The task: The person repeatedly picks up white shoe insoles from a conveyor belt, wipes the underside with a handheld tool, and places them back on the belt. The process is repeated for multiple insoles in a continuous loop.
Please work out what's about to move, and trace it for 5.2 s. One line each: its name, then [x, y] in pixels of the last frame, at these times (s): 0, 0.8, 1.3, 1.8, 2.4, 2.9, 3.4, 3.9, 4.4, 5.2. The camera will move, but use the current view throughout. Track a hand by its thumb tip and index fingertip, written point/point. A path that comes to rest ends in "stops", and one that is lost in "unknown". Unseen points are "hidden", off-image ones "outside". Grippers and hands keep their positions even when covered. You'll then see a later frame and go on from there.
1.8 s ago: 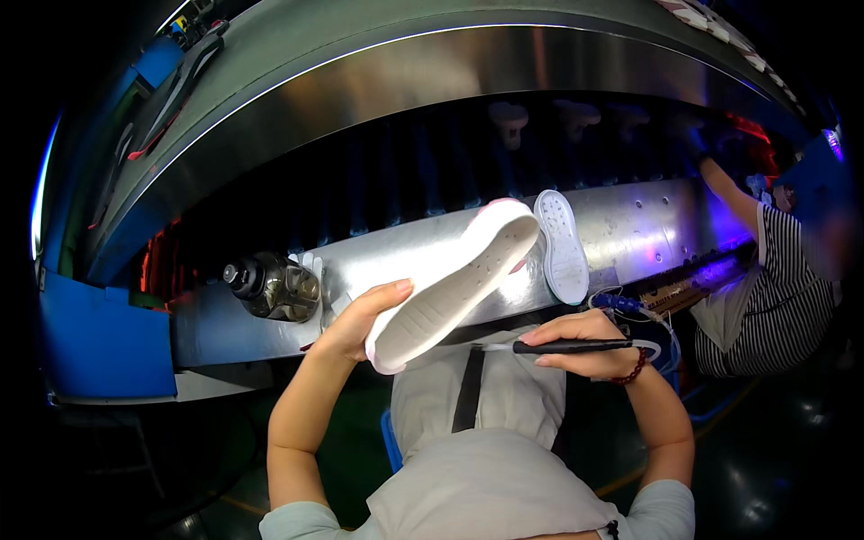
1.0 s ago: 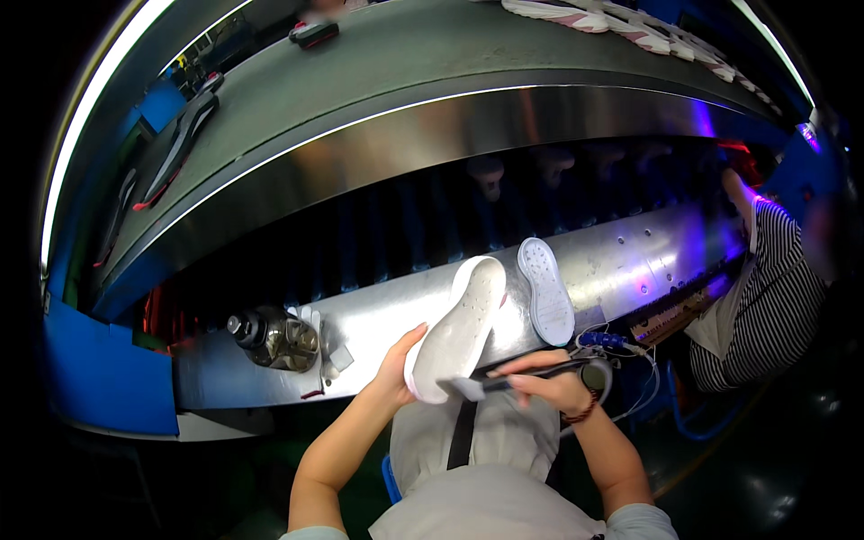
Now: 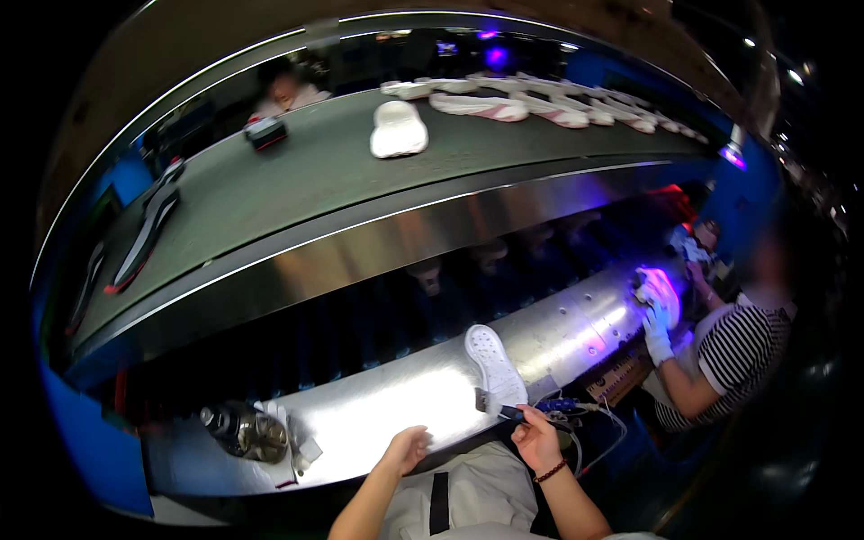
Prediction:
left hand: [423, 427]/[424, 432] [405, 427]/[415, 430] [408, 425]/[419, 429] [411, 428]/[419, 431] [415, 433]/[422, 434] [421, 434]/[427, 436] [421, 432]/[429, 434] [424, 430]/[431, 433] [429, 429]/[434, 431] [441, 428]/[444, 431]

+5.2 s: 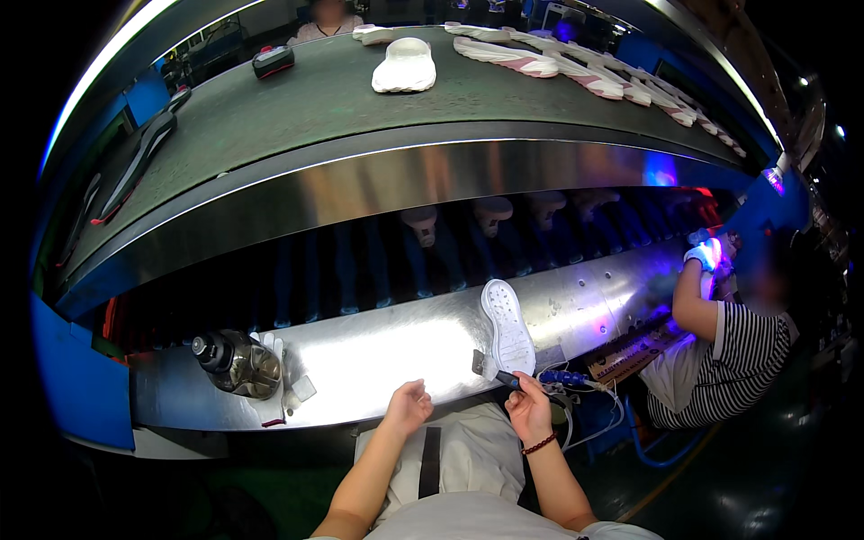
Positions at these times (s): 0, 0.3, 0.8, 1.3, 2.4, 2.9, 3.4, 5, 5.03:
black-handled brush: [510, 379] [511, 380] [511, 380] [511, 381] [510, 382] [510, 382] [518, 377] [533, 373] [536, 371]
white and pink shoe sole: [505, 57] [505, 57] [505, 57] [505, 57] [505, 57] [505, 57] [505, 57] [520, 110] [502, 137]
left hand: [418, 382]/[421, 385] [425, 387]/[428, 385] [427, 385]/[432, 385] [428, 385]/[431, 384] [429, 385]/[434, 385] [428, 384]/[433, 385] [444, 247]/[439, 237] [503, 103]/[492, 109] [488, 122]/[470, 118]
right hand: [523, 381]/[517, 374] [524, 380]/[518, 374] [524, 381]/[518, 374] [523, 381]/[517, 375] [522, 383]/[516, 376] [521, 384]/[515, 377] [529, 380]/[525, 374] [537, 373]/[538, 367] [539, 372]/[540, 366]

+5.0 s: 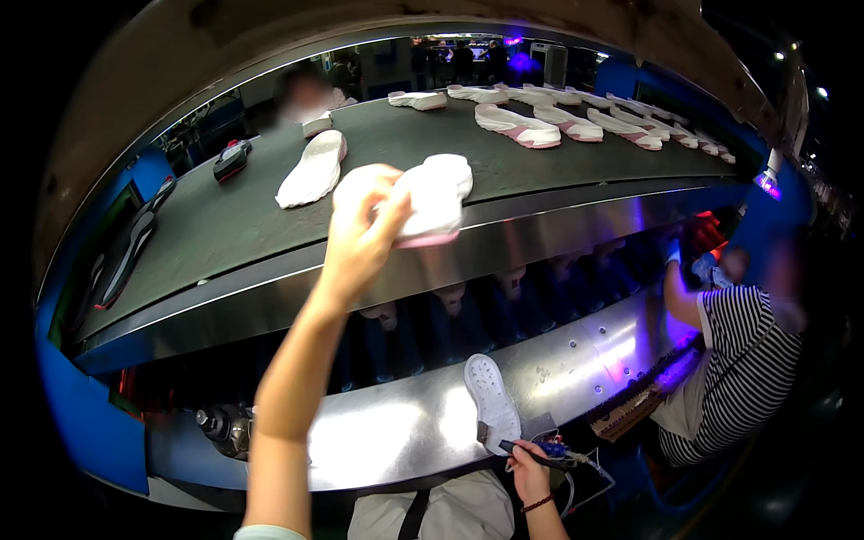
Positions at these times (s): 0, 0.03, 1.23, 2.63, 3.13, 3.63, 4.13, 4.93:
black-handled brush: [513, 447] [515, 445] [446, 416] [436, 483] [445, 474] [431, 483] [450, 504] [460, 494]
white and pink shoe sole: [429, 200] [412, 236] [418, 458] [375, 440] [344, 421] [361, 401] [387, 402] [414, 465]
left hand: [398, 203]/[393, 210] [385, 229]/[371, 226] [373, 442]/[430, 436] [322, 432]/[384, 411] [290, 423]/[353, 394] [321, 433]/[381, 399] [339, 432]/[397, 413] [382, 459]/[410, 456]
right hand: [517, 447]/[518, 441] [518, 447]/[519, 440] [431, 418]/[433, 410] [429, 492]/[419, 479] [441, 496]/[431, 481] [426, 492]/[419, 475] [439, 513]/[423, 500] [452, 507]/[439, 499]

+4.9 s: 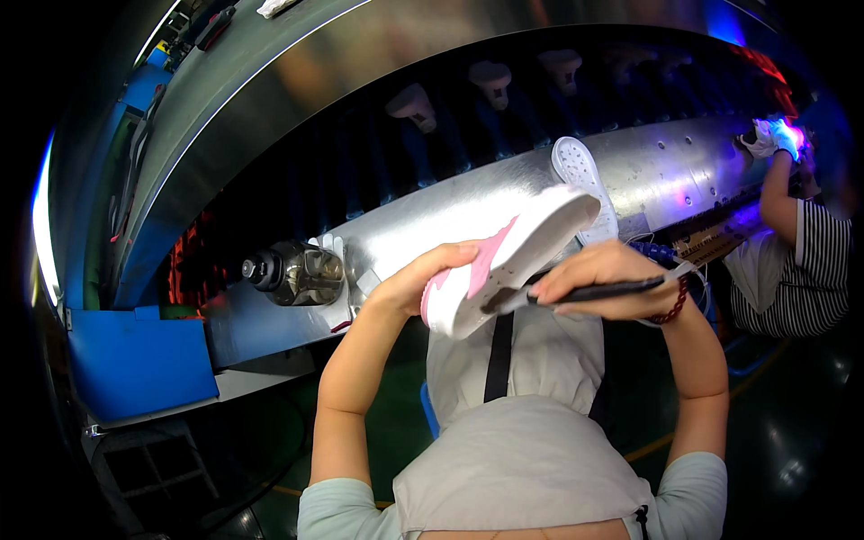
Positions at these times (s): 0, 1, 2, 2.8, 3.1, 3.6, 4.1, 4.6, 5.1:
black-handled brush: [574, 293] [560, 280] [552, 328] [534, 307] [538, 303] [556, 302] [591, 320] [595, 297] [562, 290]
white and pink shoe sole: [509, 259] [474, 267] [426, 231] [458, 179] [508, 208] [522, 258] [496, 279] [480, 268] [504, 250]
left hand: [471, 252]/[501, 251] [407, 213]/[478, 193] [340, 215]/[410, 164] [400, 227]/[455, 193] [428, 236]/[478, 211] [471, 242]/[499, 260] [457, 258]/[476, 278] [419, 261]/[449, 274] [435, 248]/[483, 250]
right hand: [564, 313]/[548, 302] [553, 292]/[545, 268] [538, 335]/[527, 318] [528, 318]/[513, 300] [533, 317]/[521, 300] [546, 325]/[533, 312] [573, 321]/[558, 316] [582, 306]/[574, 295] [562, 300]/[547, 275]

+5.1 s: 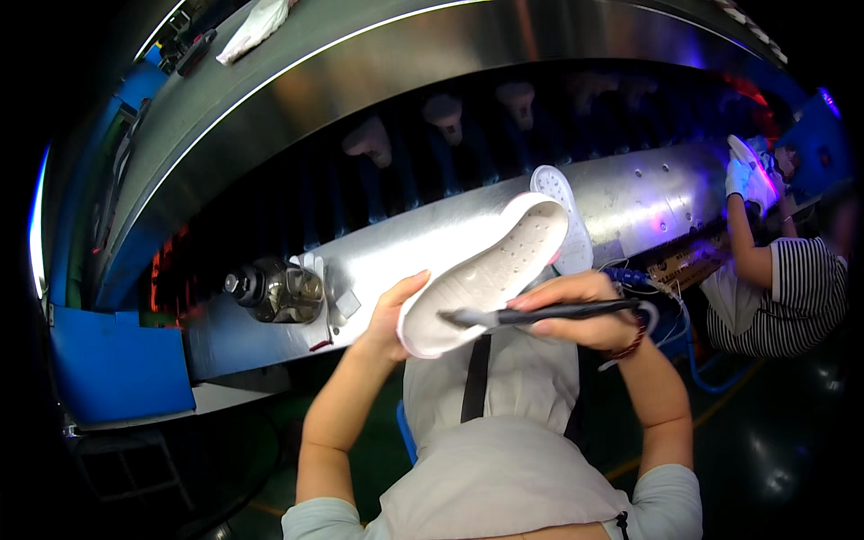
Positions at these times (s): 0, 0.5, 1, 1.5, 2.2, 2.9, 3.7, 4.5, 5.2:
black-handled brush: [540, 315] [555, 252] [589, 285] [590, 279] [586, 293] [600, 264] [528, 235] [520, 251] [542, 308]
white and pink shoe sole: [483, 275] [480, 268] [460, 154] outside stops
white and pink shoe sole: hidden hidden outside outside outside [517, 0] [494, 291] [494, 290] [446, 243]
left hand: [418, 272]/[463, 275] [434, 271]/[476, 268] [361, 186]/[420, 158] outside outside [473, 44]/[481, 33] [435, 267]/[501, 257] [430, 252]/[511, 243] [374, 231]/[458, 196]
right hand: [540, 324]/[525, 300] [536, 251]/[539, 236] [597, 289]/[589, 276] [596, 282]/[589, 270] [587, 296]/[584, 283] [600, 263]/[601, 253] [520, 237]/[519, 228] [516, 267]/[509, 251] [529, 316]/[516, 297]

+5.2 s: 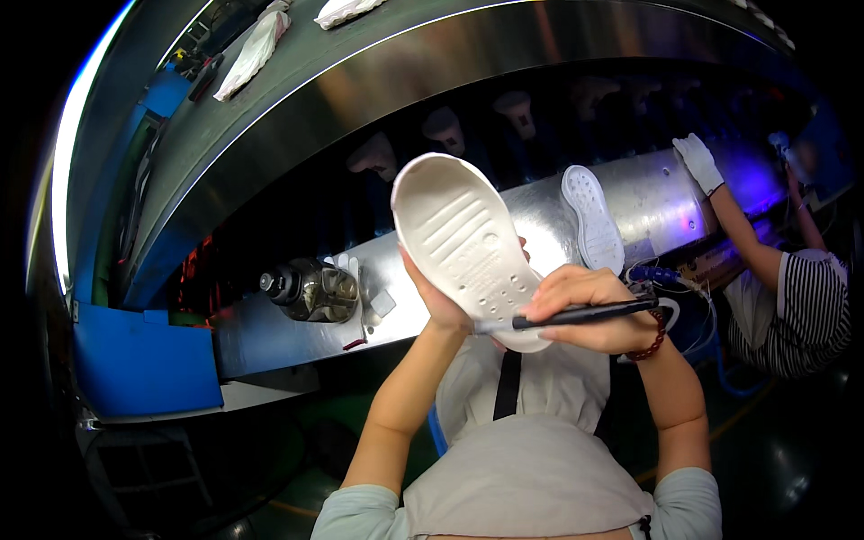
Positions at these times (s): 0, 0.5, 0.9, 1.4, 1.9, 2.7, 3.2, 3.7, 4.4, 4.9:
black-handled brush: [564, 317] [571, 294] [556, 288] [574, 305] [594, 298] [608, 314] [578, 270] [579, 320] [583, 283] [569, 286]
white and pink shoe sole: [471, 252] [445, 225] [472, 188] [508, 190] [536, 257] [506, 269] [493, 249] [485, 258] [470, 223] [497, 187]
left hand: [401, 242]/[482, 206] [369, 226]/[448, 175] [409, 245]/[490, 190] [446, 238]/[501, 216] [481, 265]/[519, 263] [429, 250]/[469, 260] [438, 212]/[492, 191] [423, 231]/[490, 206] [394, 210]/[479, 178] [442, 233]/[495, 204]
right hand: [552, 325]/[539, 307] [566, 316]/[556, 296] [557, 307]/[548, 283] [564, 326]/[549, 309] [585, 331]/[569, 314] [601, 324]/[589, 311] [576, 283]/[570, 265] [564, 330]/[558, 316] [591, 295]/[581, 278] [568, 314]/[560, 292]

